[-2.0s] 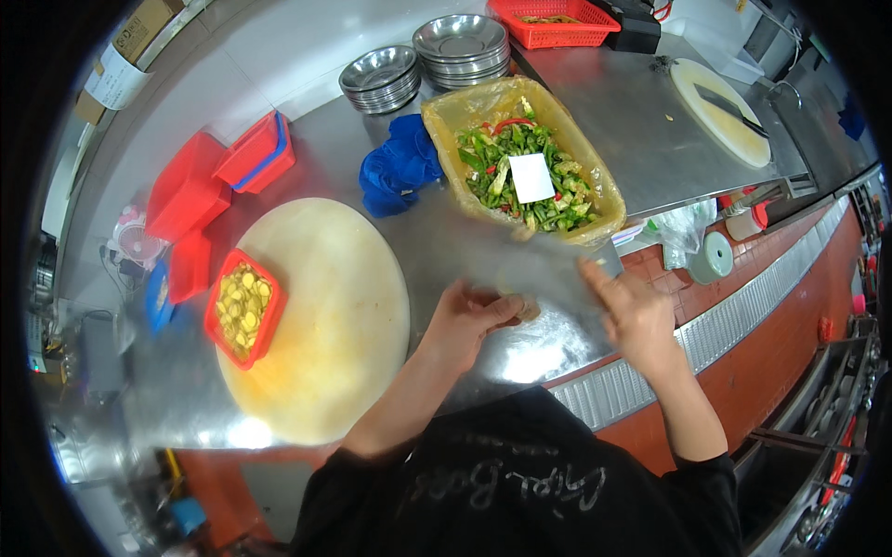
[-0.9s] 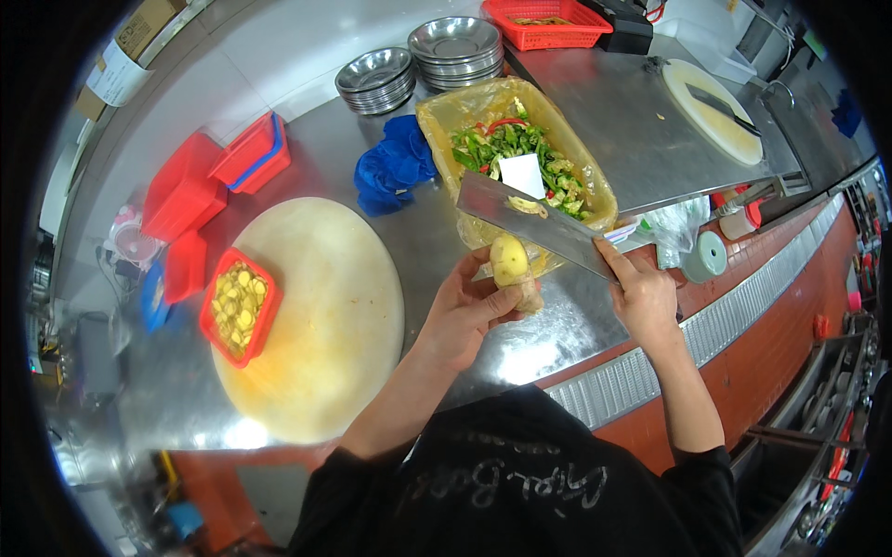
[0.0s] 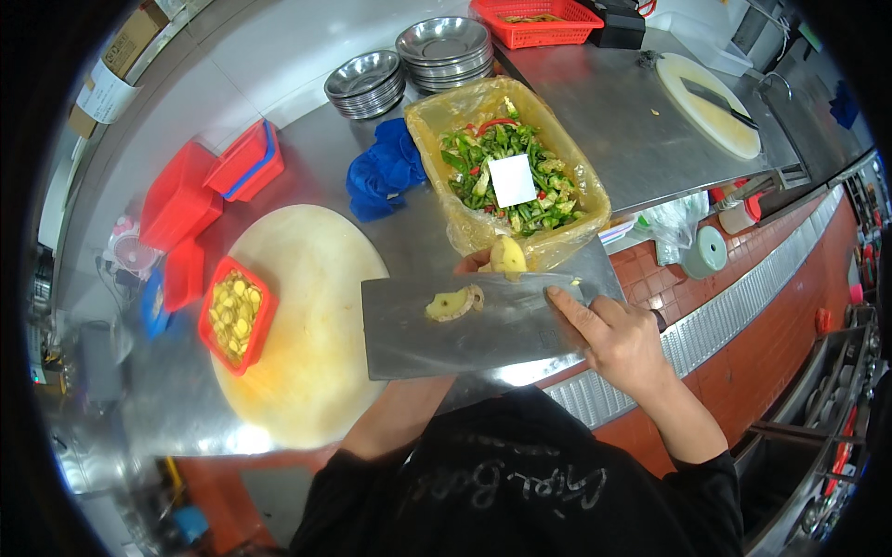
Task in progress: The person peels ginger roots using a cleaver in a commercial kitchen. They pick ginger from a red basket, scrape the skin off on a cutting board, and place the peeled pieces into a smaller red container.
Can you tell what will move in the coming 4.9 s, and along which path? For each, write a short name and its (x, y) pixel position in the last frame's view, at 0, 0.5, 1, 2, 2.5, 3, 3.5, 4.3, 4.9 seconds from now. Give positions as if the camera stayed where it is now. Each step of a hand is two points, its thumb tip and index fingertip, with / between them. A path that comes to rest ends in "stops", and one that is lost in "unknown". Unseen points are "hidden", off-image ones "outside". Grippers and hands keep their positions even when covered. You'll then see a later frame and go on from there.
steel cleaver with black handle: (477, 324) (469, 311) (536, 204) (553, 177) (498, 179) (341, 316) (355, 343) hidden hidden
partly peeled ginger piece: (509, 258) (499, 253) (503, 269) (461, 293) (406, 304) (322, 379) (461, 409) outside hidden
left hand: (488, 269)/(499, 247) (466, 269)/(487, 245) (503, 292)/(497, 256) (437, 274)/(480, 257) (365, 275)/(421, 276) (304, 375)/(320, 358) (452, 409)/(452, 392) (653, 533)/(658, 526) (716, 502)/(718, 499)
right hand: (577, 324)/(561, 287) (583, 311)/(555, 280) (620, 275)/(604, 231) (613, 249)/(609, 222) (567, 265)/(568, 226) (414, 341)/(396, 316) (459, 440)/(463, 409) outside outside

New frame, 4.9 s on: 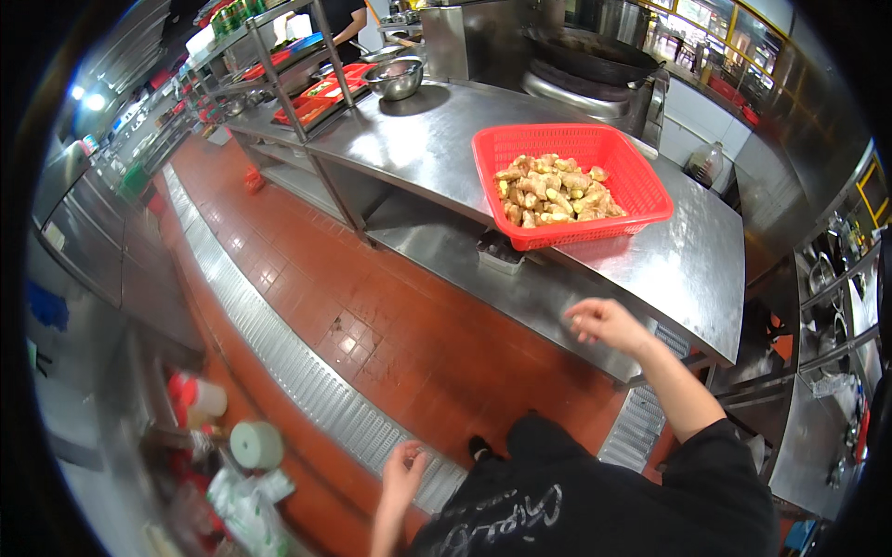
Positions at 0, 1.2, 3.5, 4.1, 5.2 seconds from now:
knobby ginger piece: hidden hidden (559, 197) (545, 190) (477, 210)
left hand: (423, 456)/(418, 445) (489, 237)/(475, 218) (542, 187)/(560, 195) (523, 188)/(547, 186) (495, 206)/(492, 205)
right hand: (575, 320)/(566, 316) (588, 228)/(574, 217) (572, 185)/(563, 184) (580, 195)/(572, 193) (640, 187)/(636, 180)

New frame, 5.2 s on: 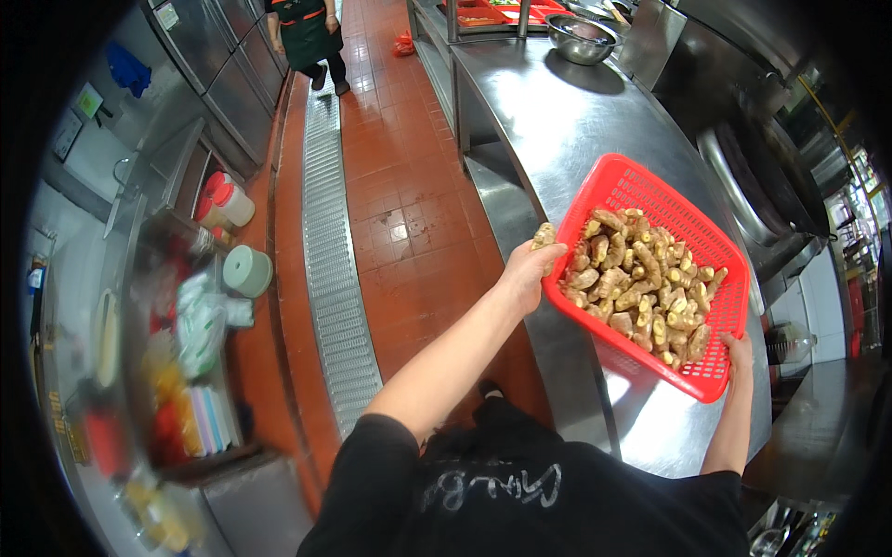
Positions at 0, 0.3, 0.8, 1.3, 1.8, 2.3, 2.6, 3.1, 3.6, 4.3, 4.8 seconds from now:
steel cleaver with black handle: hidden hidden (497, 458) (497, 458) (497, 458) (497, 458) (497, 458) (497, 458) (498, 484) (566, 416) (631, 235)
knobby ginger piece: (544, 237) (522, 285) (568, 416) (601, 446) (593, 444) (513, 457) (490, 450) (516, 444) (555, 490) (650, 460) (644, 316)
large red basket of ginger: (647, 278) (641, 285) (608, 275) (564, 301) (553, 302) (539, 300) (540, 302) (539, 306) (525, 303) (523, 306) (551, 302)
left hand: (564, 249)/(563, 243) (544, 293)/(538, 284) (590, 395)/(560, 391) (601, 429)/(590, 435) (591, 427)/(581, 436) (514, 447)/(505, 440) (499, 440)/(495, 434) (523, 430)/(511, 420) (556, 470)/(541, 477) (639, 436)/(640, 437) (634, 315)/(636, 309)
right hand: (721, 334)/(725, 323) (730, 314)/(728, 295) (675, 205)/(658, 191) (594, 203)/(575, 196) (590, 214)/(573, 206) (601, 217)/(589, 208) (601, 205)/(593, 204) (601, 209)/(591, 207) (605, 211)/(593, 206) (609, 203)/(602, 186) (634, 285)/(605, 273)

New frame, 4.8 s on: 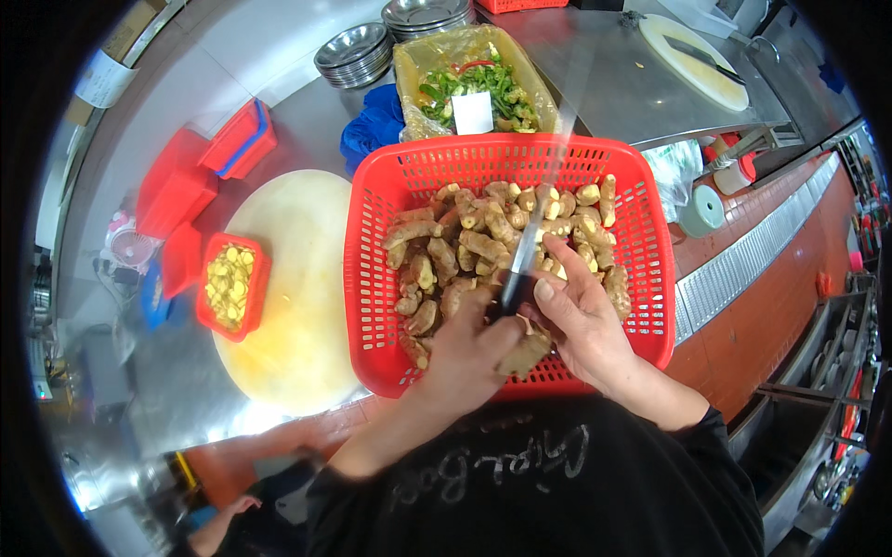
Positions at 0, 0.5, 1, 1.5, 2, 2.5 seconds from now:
steel cleaver with black handle: (548, 181) (607, 108) (434, 227) (438, 208) (447, 75) (407, 152)
knobby ginger piece: (524, 354) (465, 215) (477, 159) (480, 132) (454, 126) (450, 104)
left hand: (519, 341)/(519, 329) (475, 229)/(489, 216) (439, 181)/(480, 163) (426, 163)/(453, 142) (433, 121)/(450, 106) (435, 126)/(454, 117)
right hand: (536, 290)/(536, 254) (608, 220)/(603, 195) (570, 229)/(532, 178) (554, 183)/(525, 138) (546, 110)/(522, 83) (532, 151)/(492, 111)

